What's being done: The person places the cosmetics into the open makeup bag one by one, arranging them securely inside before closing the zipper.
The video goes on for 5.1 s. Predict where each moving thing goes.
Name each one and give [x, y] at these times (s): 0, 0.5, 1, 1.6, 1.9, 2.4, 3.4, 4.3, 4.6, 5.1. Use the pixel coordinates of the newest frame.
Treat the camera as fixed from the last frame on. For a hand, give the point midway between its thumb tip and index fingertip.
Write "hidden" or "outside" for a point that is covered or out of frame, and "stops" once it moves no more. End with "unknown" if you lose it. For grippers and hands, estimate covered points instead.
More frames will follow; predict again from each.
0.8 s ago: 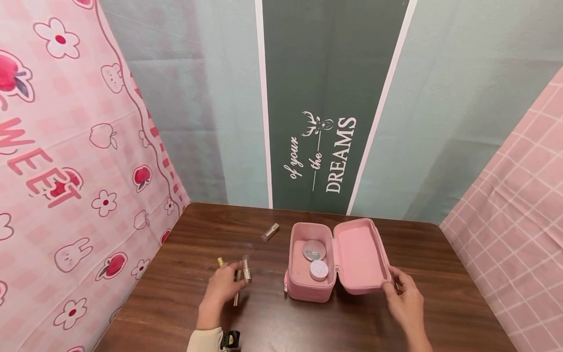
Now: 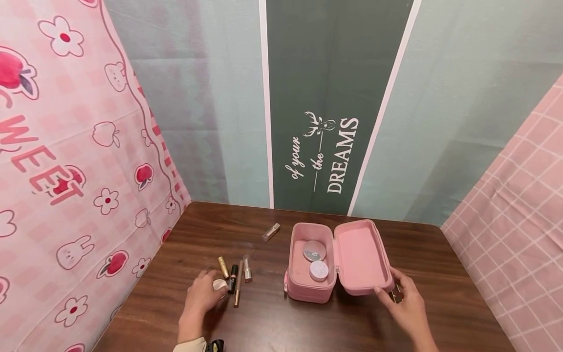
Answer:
round white cosmetic jar: [219, 286] [218, 288] [217, 287] [217, 288] [218, 287] [215, 286] [230, 270] [255, 263] [261, 262] [271, 259]
left hand: [228, 285] [226, 288] [223, 292] [225, 293] [224, 294] [221, 293] [235, 274] [262, 268] [267, 266] [277, 263]

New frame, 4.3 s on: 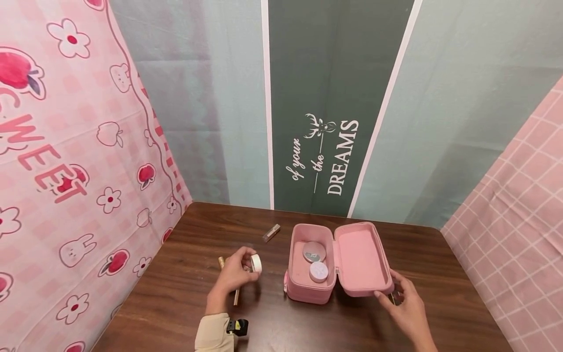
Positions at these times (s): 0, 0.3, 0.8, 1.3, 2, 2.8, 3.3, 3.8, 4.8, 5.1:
round white cosmetic jar: [255, 263] [261, 262] [271, 259] [282, 255] [286, 252] [298, 256] [309, 260] [310, 262] [313, 278] [312, 281]
left hand: [262, 268] [267, 266] [277, 263] [289, 259] [293, 257] [299, 260] [309, 263] [311, 265] [311, 279] [314, 283]

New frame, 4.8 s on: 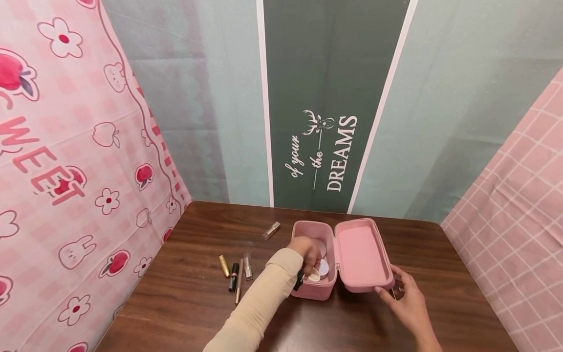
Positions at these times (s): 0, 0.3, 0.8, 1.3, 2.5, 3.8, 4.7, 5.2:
left hand: [312, 276] [315, 280] [317, 279] [324, 267] [310, 264] [282, 253] [271, 252] [275, 247]

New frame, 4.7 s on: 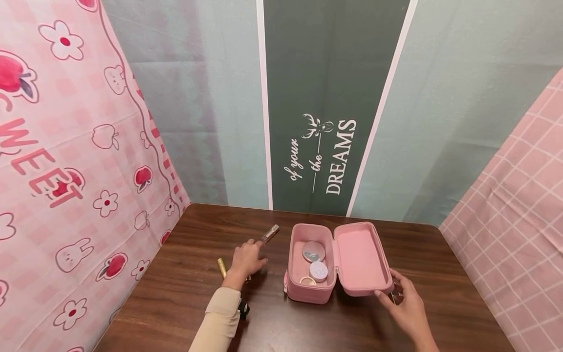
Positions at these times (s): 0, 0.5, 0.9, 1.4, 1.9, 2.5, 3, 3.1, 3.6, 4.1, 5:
left hand: [270, 255] [274, 250] [271, 245] [271, 239] [273, 239] [273, 242] [272, 242] [272, 243] [270, 245] [269, 249] [274, 251]

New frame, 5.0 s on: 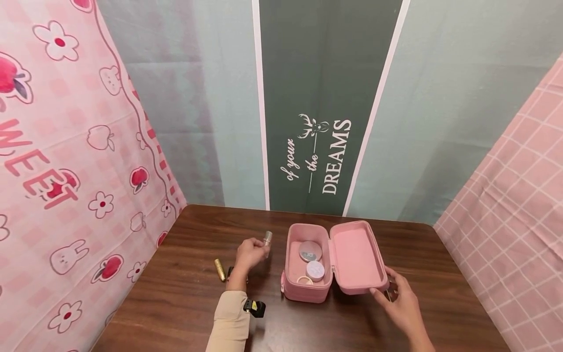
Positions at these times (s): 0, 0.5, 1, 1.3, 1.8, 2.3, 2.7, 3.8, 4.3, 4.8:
clear and gold lipstick tube: [267, 241] [277, 242] [285, 241] [288, 240] [293, 236] [296, 257] stops
left hand: [271, 250] [280, 251] [288, 253] [292, 253] [298, 249] [299, 248] [298, 248] [291, 255] [272, 260] [257, 264]

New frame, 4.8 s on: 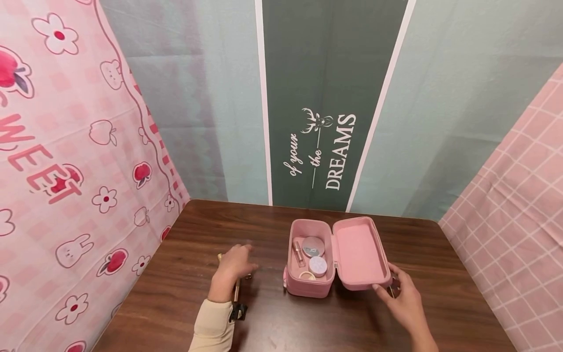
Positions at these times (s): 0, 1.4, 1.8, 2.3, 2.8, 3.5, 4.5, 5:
clear and silver lipstick tube: hidden [246, 261] [250, 260] [248, 257] [254, 257] [268, 255] [283, 242] [289, 241]
left hand: [260, 260] [254, 271] [253, 270] [253, 268] [259, 268] [271, 266] [286, 253] [294, 252]

